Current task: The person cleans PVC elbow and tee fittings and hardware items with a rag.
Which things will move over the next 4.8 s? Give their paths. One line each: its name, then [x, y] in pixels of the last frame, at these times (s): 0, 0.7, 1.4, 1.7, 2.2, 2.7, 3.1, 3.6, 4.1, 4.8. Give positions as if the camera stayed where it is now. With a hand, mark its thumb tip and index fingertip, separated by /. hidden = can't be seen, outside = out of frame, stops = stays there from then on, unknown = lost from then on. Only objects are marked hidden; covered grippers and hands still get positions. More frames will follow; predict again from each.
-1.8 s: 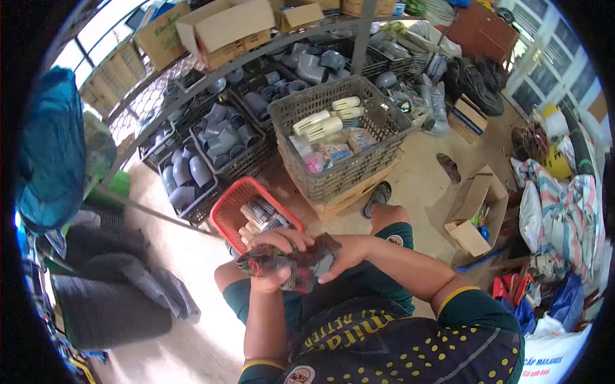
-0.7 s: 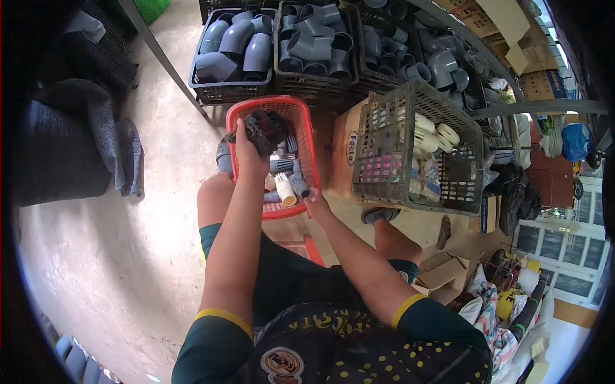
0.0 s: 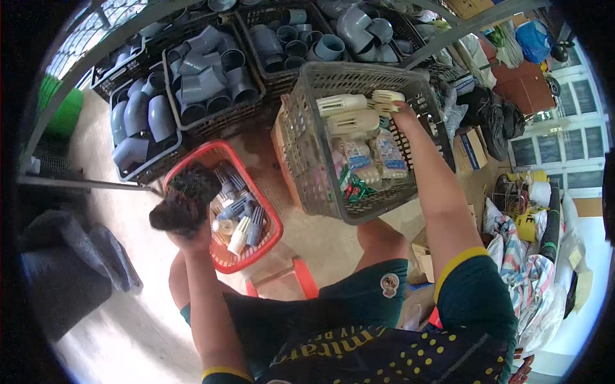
dark patterned rag: [187, 199] [197, 199] [377, 375] outside [361, 360] [375, 352] [406, 376] [412, 334] [365, 315] [367, 349]
small cream foot valve: [387, 97] [392, 97] [377, 363] [372, 364] [365, 364] [381, 352] outside [452, 345] outside [426, 350]
left hand: [160, 213]/[172, 190] [169, 210]/[180, 184] [388, 375]/[375, 359] outside/[399, 368] [372, 366]/[362, 346] [392, 362]/[381, 336] outside/[420, 356] [411, 350]/[416, 325] [380, 320]/[381, 308] [382, 358]/[381, 330]
right hand: [389, 111]/[393, 102] [392, 112]/[405, 99] [355, 381]/[349, 354] [366, 373]/[348, 356] [365, 375]/[427, 331] [368, 369]/[404, 341] [443, 381]/[439, 380] [443, 336]/[440, 329] [383, 380]/[400, 377] [473, 322]/[461, 315]

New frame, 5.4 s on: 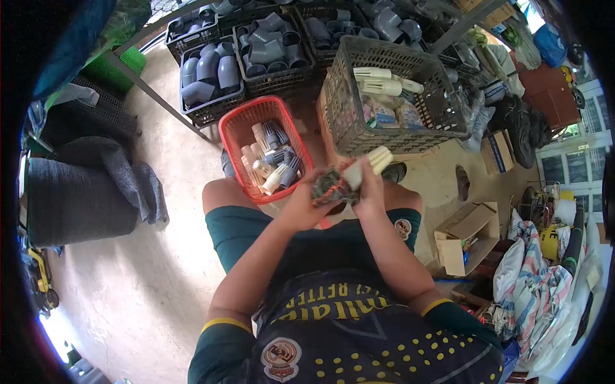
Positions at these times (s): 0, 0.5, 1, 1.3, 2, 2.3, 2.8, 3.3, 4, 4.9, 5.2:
dark patterned rag: [333, 188] [239, 158] [254, 148] [266, 143] [258, 148] [330, 145] [394, 214] [384, 234] [362, 252] [353, 266] [348, 245]
small cream foot valve: [368, 166] [301, 176] [280, 159] hidden hidden hidden hidden hidden hidden hidden hidden
large cream foot valve: [381, 87] [381, 87] [381, 87] [380, 85] [434, 105] [415, 168] [413, 167] [441, 195] [404, 210] [414, 254] [408, 233]
left hand: [339, 202]/[334, 171] [238, 152]/[237, 150] [255, 153]/[255, 143] [251, 145]/[262, 133] [226, 170]/[248, 132] [291, 163]/[327, 122] [395, 232]/[371, 150] [387, 252]/[390, 192] [372, 248]/[373, 191] [386, 242]/[384, 193] [369, 222]/[393, 222]
right hand: [365, 158]/[354, 160] [297, 183]/[303, 171] [340, 110]/[329, 102] [376, 89]/[373, 73] [464, 82]/[438, 74] [428, 154]/[422, 120] [417, 194]/[428, 148] [481, 230]/[447, 146] [405, 216]/[419, 156] [446, 241]/[429, 205] [440, 221]/[424, 184]

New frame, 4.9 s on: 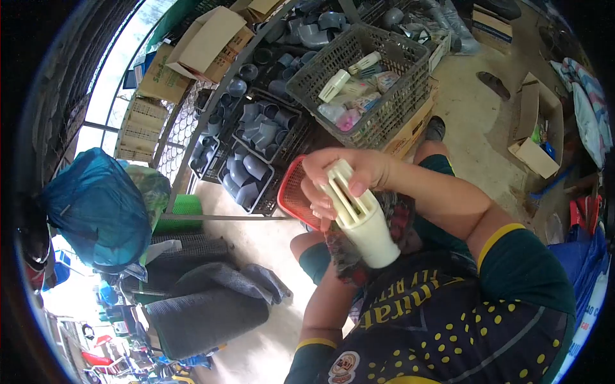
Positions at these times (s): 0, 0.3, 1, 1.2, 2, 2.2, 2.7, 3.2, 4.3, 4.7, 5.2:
dark patterned rag: [356, 248] [348, 234] [374, 221] [367, 217] [362, 217] [326, 172] [342, 190] [347, 210] [279, 200] [291, 199] [322, 195]
large cream foot valve: [360, 215] [348, 202] [329, 188] [345, 193] [340, 175] [313, 140] [282, 111] [318, 173] [299, 190] [312, 195] [329, 212]
left hand: [355, 217]/[356, 178] [349, 209]/[380, 193] [398, 222]/[401, 178] [377, 215]/[385, 188] [362, 212]/[373, 181] [349, 181]/[316, 158] [333, 190]/[339, 158] [326, 199]/[344, 166] [257, 199]/[258, 164] [275, 194]/[276, 180] [317, 186]/[313, 179]
right hand: [354, 193]/[320, 181] [346, 181]/[321, 167] [374, 135]/[347, 105] [365, 170]/[344, 141] [341, 137]/[319, 103] [312, 145]/[305, 111] [308, 105]/[281, 89] [336, 186]/[284, 159] [330, 208]/[316, 182] [337, 209]/[324, 181] [343, 194]/[341, 205]

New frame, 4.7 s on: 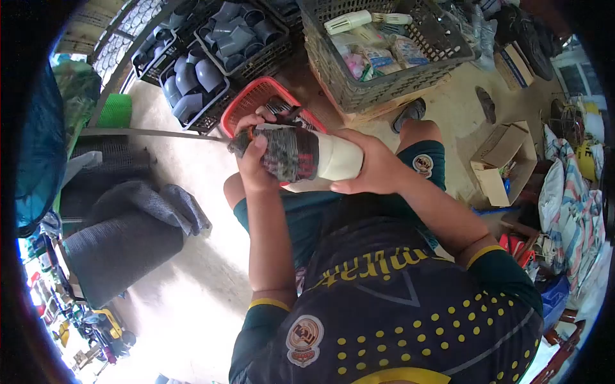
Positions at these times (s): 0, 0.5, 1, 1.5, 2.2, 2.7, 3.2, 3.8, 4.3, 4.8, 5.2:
dark patterned rag: [281, 152] [292, 138] [236, 133] [234, 117] [236, 109] [317, 110] [353, 172] [394, 217] [388, 196] [400, 271] [371, 197]
large cream foot valve: [315, 156] [302, 167] [313, 139] [268, 144] stops
large cream foot valve: [348, 22] [348, 22] [348, 22] [348, 22] [340, 24] [386, 78] [445, 149] [477, 199] [469, 189] [467, 264] [400, 154]
left hand: [260, 138]/[263, 115] [290, 126]/[285, 115] [206, 141]/[226, 113] [216, 125]/[222, 107] [217, 116]/[224, 95] [299, 131]/[310, 87] [366, 169]/[365, 130] [395, 243]/[397, 153] [393, 198]/[376, 150] [398, 275]/[415, 209] [388, 198]/[367, 155]
right hand: [337, 183]/[327, 137] [323, 150]/[312, 157] [313, 139]/[318, 143] [300, 86]/[294, 83] [345, 38]/[343, 20] [402, 74]/[372, 30] [422, 166]/[442, 97] [456, 227]/[477, 138] [459, 187]/[466, 134] [476, 278]/[419, 257] [378, 147]/[389, 97]

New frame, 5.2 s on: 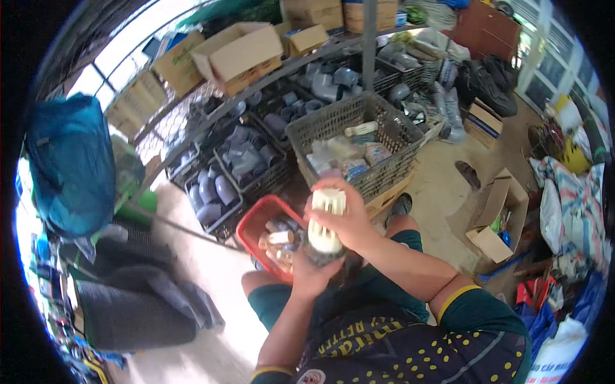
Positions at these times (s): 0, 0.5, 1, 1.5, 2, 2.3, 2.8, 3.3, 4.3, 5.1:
dark patterned rag: [332, 261] [312, 242] [327, 241] [347, 278] [325, 248] [340, 289] [324, 241] [319, 257] [307, 271] [259, 230]
large cream foot valve: [327, 220] [312, 232] [310, 214] [318, 244] [313, 231] [318, 252] [294, 226] [310, 228] [339, 264] [303, 241]
left hand: [343, 260]/[325, 234] [331, 255]/[305, 223] [339, 245]/[318, 212] [358, 278]/[355, 242] [345, 255]/[319, 223] [333, 274]/[331, 231] [314, 231]/[304, 219] [322, 253]/[297, 213] [321, 283]/[329, 252] [240, 231]/[246, 223]
right hand: [311, 217]/[316, 190] [313, 234]/[318, 199] [310, 210]/[308, 182] [342, 239]/[314, 203] [321, 232]/[312, 187] [325, 257]/[299, 215] [323, 249]/[329, 216] [341, 267]/[324, 240] [366, 271]/[354, 266] [308, 257]/[314, 252]

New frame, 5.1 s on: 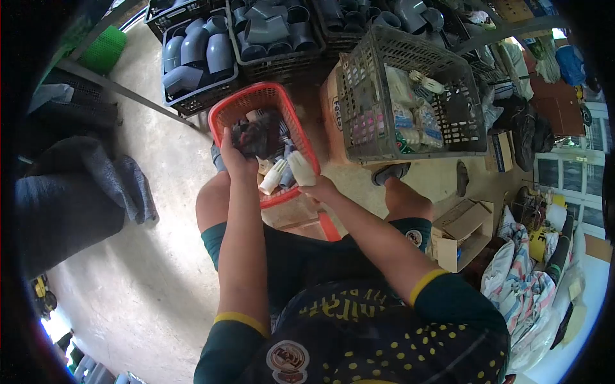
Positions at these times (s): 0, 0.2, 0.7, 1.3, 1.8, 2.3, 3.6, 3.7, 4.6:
dark patterned rag: [256, 137] [259, 129] [304, 138] [292, 134] [459, 277] [412, 293] [398, 353] [390, 347] [352, 296]
large cream foot valve: [302, 170] [297, 157] hidden hidden hidden hidden hidden hidden hidden
slim cream foot valve: [428, 83] [428, 83] [428, 83] [432, 79] [426, 202] [474, 289] [448, 337] [459, 341] [372, 277]
left hand: [226, 129]/[238, 120] [221, 125]/[236, 109] [265, 129]/[284, 114] [263, 121]/[285, 105] [425, 328]/[463, 278] [418, 293]/[428, 258] [415, 337]/[440, 291] [418, 322]/[439, 281] [350, 294]/[369, 243]
right hand: [299, 191]/[305, 184] [293, 174]/[302, 168] [460, 90]/[450, 79] [434, 88]/[443, 87] [438, 206]/[420, 194] [470, 313]/[475, 281] [440, 360]/[434, 352] [460, 357]/[449, 349] [391, 298]/[409, 274]

